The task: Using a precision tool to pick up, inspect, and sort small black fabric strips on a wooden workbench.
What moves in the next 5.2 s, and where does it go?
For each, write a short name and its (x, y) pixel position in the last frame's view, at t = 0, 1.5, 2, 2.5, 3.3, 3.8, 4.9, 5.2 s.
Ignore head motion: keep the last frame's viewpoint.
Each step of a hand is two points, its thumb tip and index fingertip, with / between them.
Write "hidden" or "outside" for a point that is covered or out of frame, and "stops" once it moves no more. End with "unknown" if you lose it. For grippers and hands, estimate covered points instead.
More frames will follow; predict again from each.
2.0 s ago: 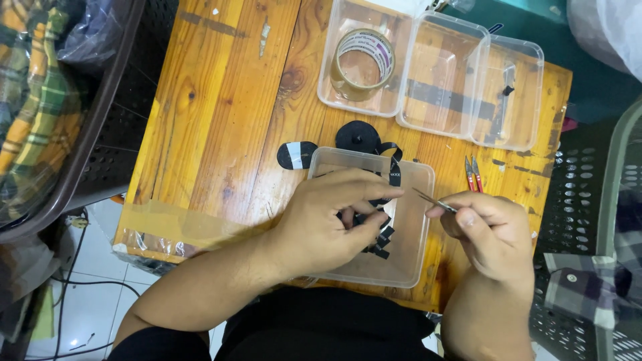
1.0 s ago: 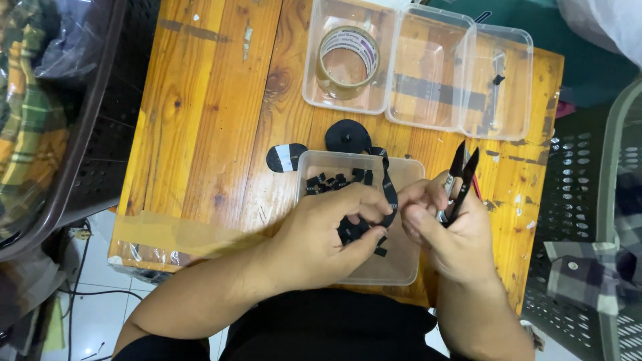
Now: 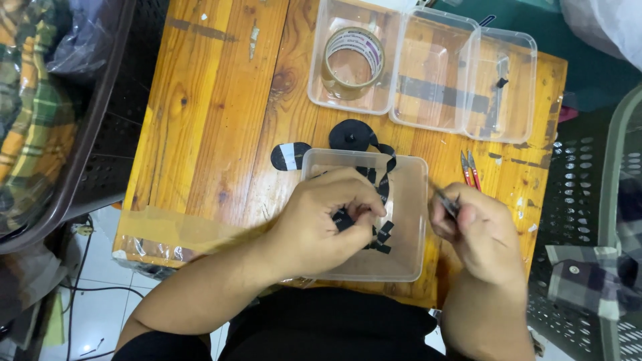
black thread snips: (447, 205) (406, 214) stops
black label ribbon: (384, 187) (378, 179) (378, 179) (378, 178) (378, 177) stops
left hand: (372, 214)/(381, 219) (378, 212)/(387, 196) (380, 212)/(387, 193) (379, 212)/(387, 193) (381, 211)/(388, 192) (383, 214)/(389, 193) (379, 211)/(386, 187) (377, 212)/(385, 185)
right hand: (464, 213)/(435, 226) (421, 221)/(400, 219) (421, 220)/(398, 220) (422, 218)/(397, 220) (418, 215)/(394, 219) stops

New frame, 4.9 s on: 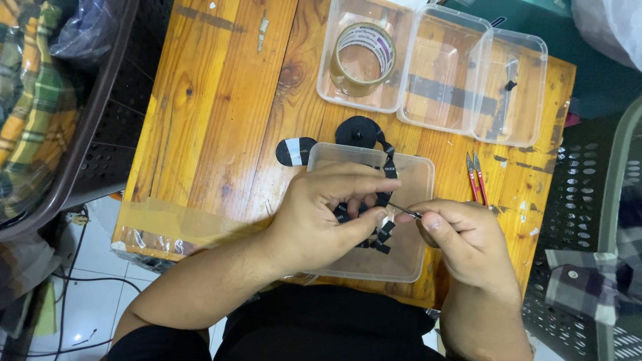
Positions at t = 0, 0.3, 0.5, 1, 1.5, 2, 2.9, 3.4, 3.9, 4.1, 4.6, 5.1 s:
black thread snips: (412, 213) (412, 213) (412, 213) (412, 214) (410, 213) (407, 212) (461, 189) (479, 190) (470, 183) (440, 182) (435, 197) (426, 191)
black label ribbon: (390, 171) (390, 171) (390, 171) (390, 171) (392, 171) (394, 173) (392, 174) (415, 185) (398, 181) (380, 164) (383, 174) (379, 175)
left hand: (390, 210)/(399, 186) (388, 211)/(398, 184) (390, 212)/(399, 185) (388, 213)/(400, 184) (390, 212)/(401, 186) (391, 216)/(403, 186) (390, 219)/(410, 200) (402, 229)/(401, 201) (391, 212)/(406, 211) (380, 189)/(391, 188) (380, 182)/(391, 170) (377, 184)/(391, 167)
right hand: (427, 217)/(401, 218) (426, 217)/(402, 218) (425, 218)/(402, 218) (425, 217)/(401, 218) (423, 218)/(401, 218) (420, 218)/(401, 216) (428, 207)/(438, 219) (415, 202)/(452, 212) (484, 182)/(447, 205) (449, 195)/(417, 184) (441, 204)/(428, 198) (436, 207)/(417, 187)

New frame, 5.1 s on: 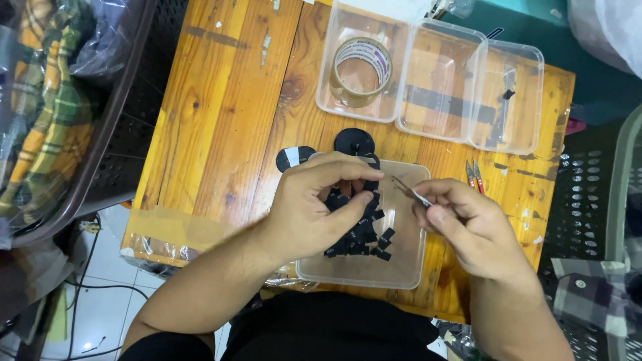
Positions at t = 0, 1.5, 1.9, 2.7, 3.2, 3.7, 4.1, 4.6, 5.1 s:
black thread snips: (420, 199) (414, 209) stops
black label ribbon: (371, 183) (376, 194) stops
left hand: (370, 193)/(381, 176) (376, 204)/(388, 183) (376, 204)/(389, 183) (378, 207)/(391, 183) (377, 209)/(391, 183) (377, 205)/(389, 181) stops
right hand: (430, 214)/(412, 195) (421, 214)/(411, 208) stops

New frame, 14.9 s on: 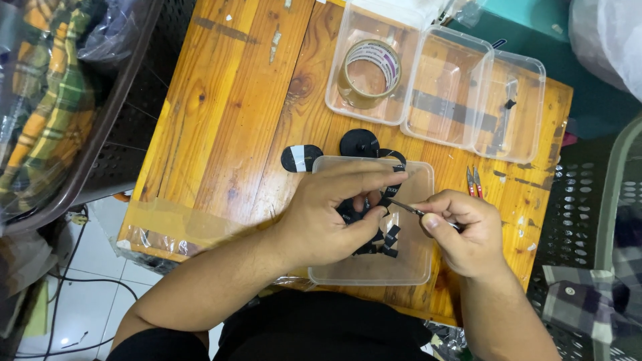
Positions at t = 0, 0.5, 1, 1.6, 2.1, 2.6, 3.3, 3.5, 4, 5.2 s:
right hand: (425, 215)/(415, 211) (432, 217)/(420, 211) (438, 221)/(423, 212) (438, 212)/(425, 207) (434, 212)/(424, 206) (435, 212)/(425, 208) (432, 216)/(425, 209) stops

